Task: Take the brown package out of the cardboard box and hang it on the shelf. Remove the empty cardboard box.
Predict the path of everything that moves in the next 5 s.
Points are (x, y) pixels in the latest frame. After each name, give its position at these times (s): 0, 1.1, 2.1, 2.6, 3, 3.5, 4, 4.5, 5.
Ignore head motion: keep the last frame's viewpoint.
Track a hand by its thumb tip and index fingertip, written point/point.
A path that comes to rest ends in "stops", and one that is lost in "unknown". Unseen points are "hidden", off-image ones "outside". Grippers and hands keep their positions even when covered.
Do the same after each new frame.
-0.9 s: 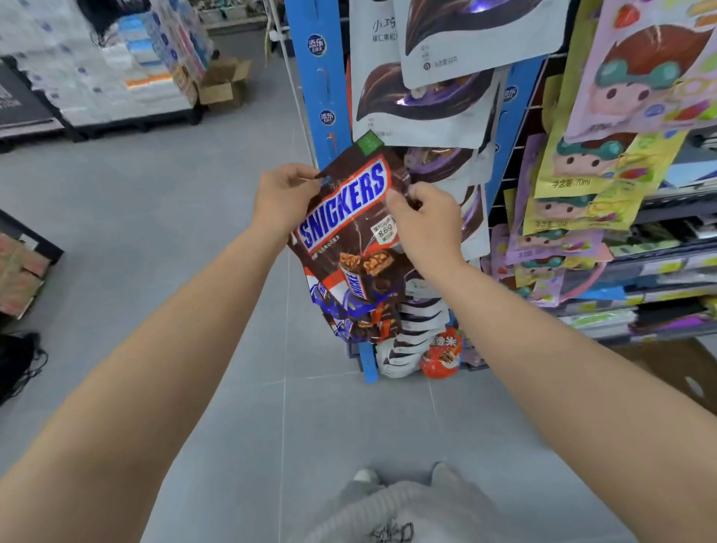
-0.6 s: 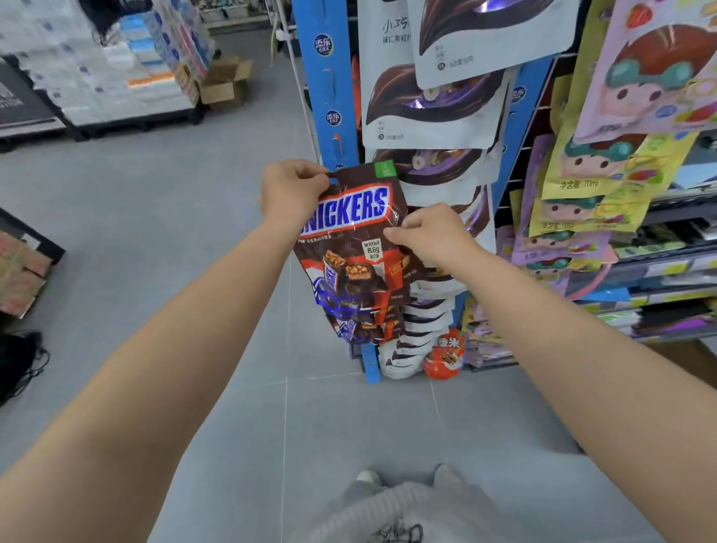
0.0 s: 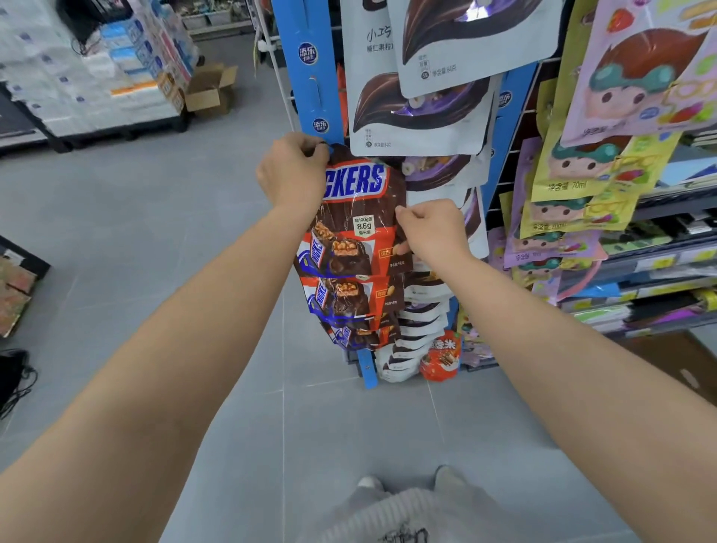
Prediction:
brown Snickers bag: (352, 215) (345, 235) hidden hidden hidden hidden hidden hidden hidden
empty open cardboard box: (672, 360) (672, 360) (672, 360) (672, 360) (664, 386) (701, 382) outside outside outside
left hand: (317, 140)/(322, 150) (332, 199)/(333, 184) (694, 300)/(694, 302) (624, 349)/(604, 340) (593, 378)/(586, 381) (624, 376)/(628, 375) outside outside outside
right hand: (401, 203)/(407, 235) (371, 269)/(375, 245) outside outside (669, 422)/(673, 434) outside/(711, 428) outside outside outside

